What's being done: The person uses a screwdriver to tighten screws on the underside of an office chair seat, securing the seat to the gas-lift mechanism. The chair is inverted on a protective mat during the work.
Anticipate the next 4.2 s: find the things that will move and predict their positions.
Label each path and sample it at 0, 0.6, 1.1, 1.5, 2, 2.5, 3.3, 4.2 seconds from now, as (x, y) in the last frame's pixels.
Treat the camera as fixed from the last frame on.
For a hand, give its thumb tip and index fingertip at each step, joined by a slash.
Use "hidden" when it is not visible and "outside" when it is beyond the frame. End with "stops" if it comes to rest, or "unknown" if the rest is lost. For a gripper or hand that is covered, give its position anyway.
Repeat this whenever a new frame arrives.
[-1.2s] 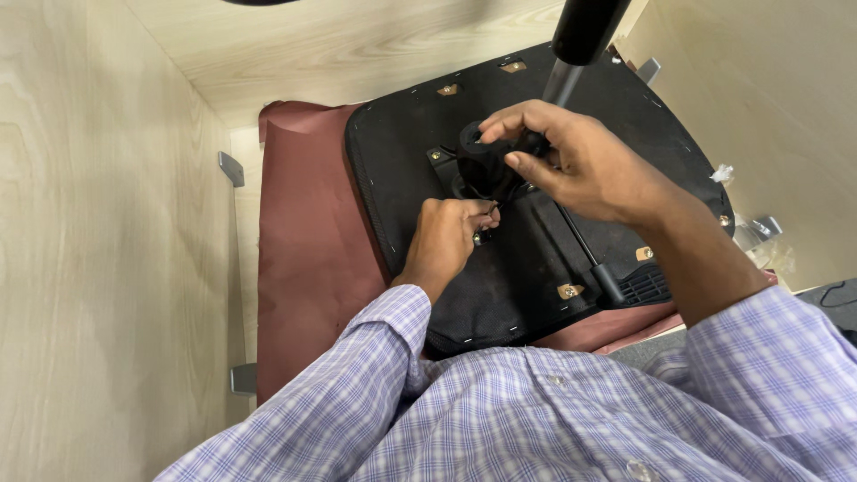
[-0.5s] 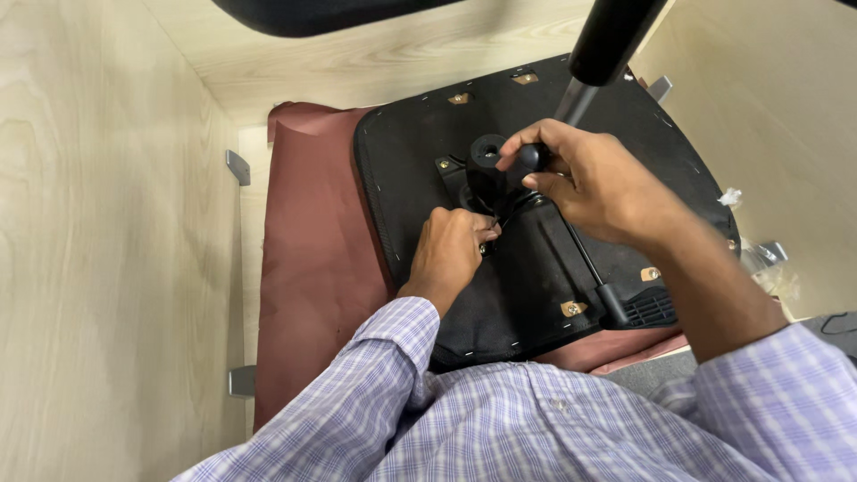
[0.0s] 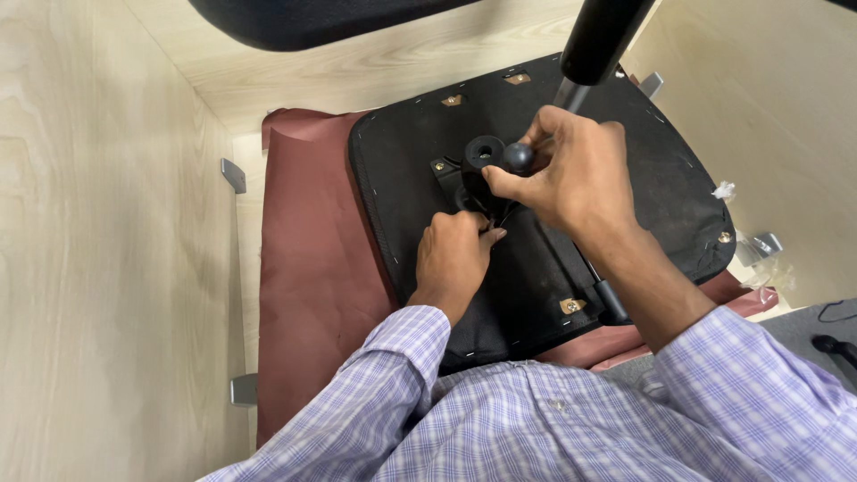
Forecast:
black-handled screwdriver: (508, 183) (505, 176) (508, 179) (508, 175) (501, 186) (503, 181) (498, 181) (524, 190)
left hand: (500, 238)/(488, 239) (498, 232)/(491, 238) (498, 218)/(496, 225) (496, 220)/(495, 218) (498, 221)/(499, 223) (490, 222)/(499, 225) (494, 224)/(501, 228) (476, 253)/(484, 224)
right hand: (498, 174)/(529, 158) (505, 171)/(513, 134) (522, 180)/(506, 145) (503, 172)/(519, 146) (494, 189)/(490, 156) (478, 185)/(479, 141) (493, 188)/(487, 161) (518, 197)/(517, 168)

